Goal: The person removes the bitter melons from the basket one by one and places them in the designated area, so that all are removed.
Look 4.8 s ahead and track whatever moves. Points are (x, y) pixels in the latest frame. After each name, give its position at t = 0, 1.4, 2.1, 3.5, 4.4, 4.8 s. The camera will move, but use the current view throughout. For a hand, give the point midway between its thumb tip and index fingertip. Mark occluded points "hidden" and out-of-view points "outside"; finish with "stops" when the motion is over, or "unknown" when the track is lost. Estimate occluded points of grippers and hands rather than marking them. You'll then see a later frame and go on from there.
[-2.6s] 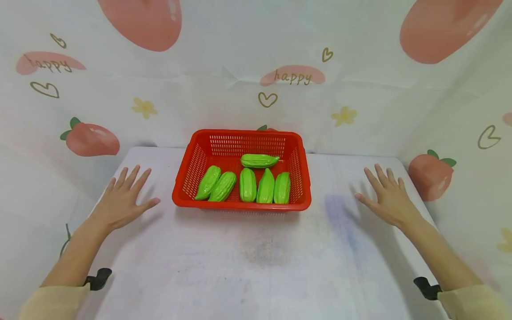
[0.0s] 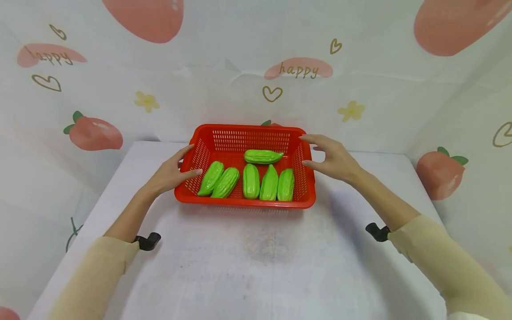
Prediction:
green bitter melon: (262, 156) (262, 156) (262, 156) (261, 158) (265, 149) (269, 145)
right hand: (300, 151) (273, 146) (261, 146) (253, 157) (255, 144) (261, 139)

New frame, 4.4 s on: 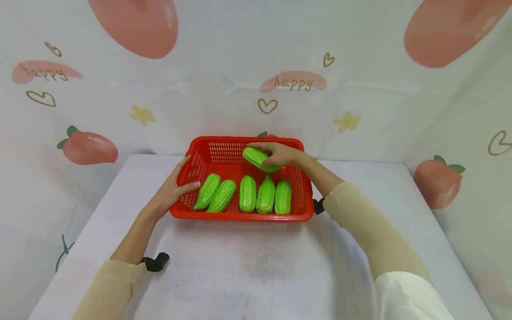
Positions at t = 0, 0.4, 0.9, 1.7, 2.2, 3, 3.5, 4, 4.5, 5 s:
green bitter melon: (261, 159) (265, 156) (280, 150) (315, 151) (328, 153) (330, 167) (329, 171) (327, 172) stops
right hand: (251, 155) (257, 150) (275, 144) (311, 143) (326, 145) (329, 160) (328, 163) (329, 162) (332, 160) (336, 154)

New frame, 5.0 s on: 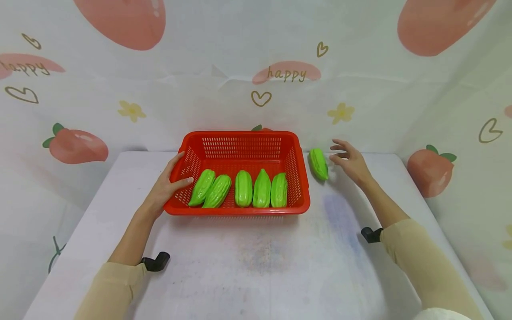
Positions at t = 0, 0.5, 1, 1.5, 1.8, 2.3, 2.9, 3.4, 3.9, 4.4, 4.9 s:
right hand: (331, 147) (327, 150) (316, 159) (305, 167) (301, 169) (289, 174) (274, 180) (265, 181) (265, 182) (260, 182) (259, 184)

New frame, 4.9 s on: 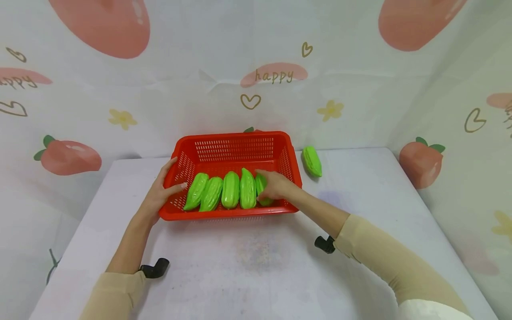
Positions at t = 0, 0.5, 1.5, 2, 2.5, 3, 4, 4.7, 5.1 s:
green bitter melon: (264, 189) (261, 186) (263, 171) (273, 164) (291, 158) (306, 156) (328, 159) (327, 161) (327, 164)
right hand: (253, 185) (252, 181) (255, 167) (268, 161) (287, 155) (303, 151) (325, 154) (326, 158) (326, 159)

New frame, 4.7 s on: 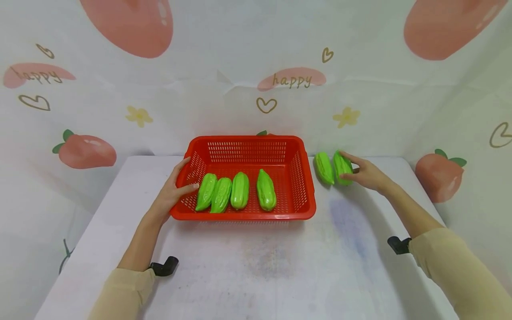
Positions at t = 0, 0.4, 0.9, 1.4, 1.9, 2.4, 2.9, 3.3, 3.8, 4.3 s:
right hand: (339, 164) (339, 166) (338, 165) (341, 165) (344, 159) (334, 159) (317, 163) (306, 167) (289, 171) (281, 173)

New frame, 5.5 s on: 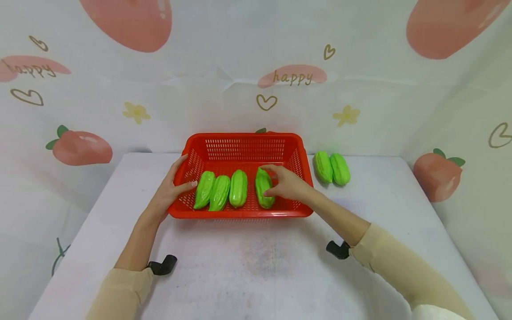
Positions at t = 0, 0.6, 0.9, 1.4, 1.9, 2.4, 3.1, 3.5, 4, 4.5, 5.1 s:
green bitter melon with pointed tip: (265, 188) (265, 188) (265, 188) (264, 188) (263, 185) (267, 178) (280, 166) (291, 162) (304, 159) (317, 158) (334, 155)
right hand: (259, 181) (257, 187) (256, 188) (256, 188) (254, 185) (257, 177) (273, 165) (284, 160) (300, 157) (314, 155) (329, 152)

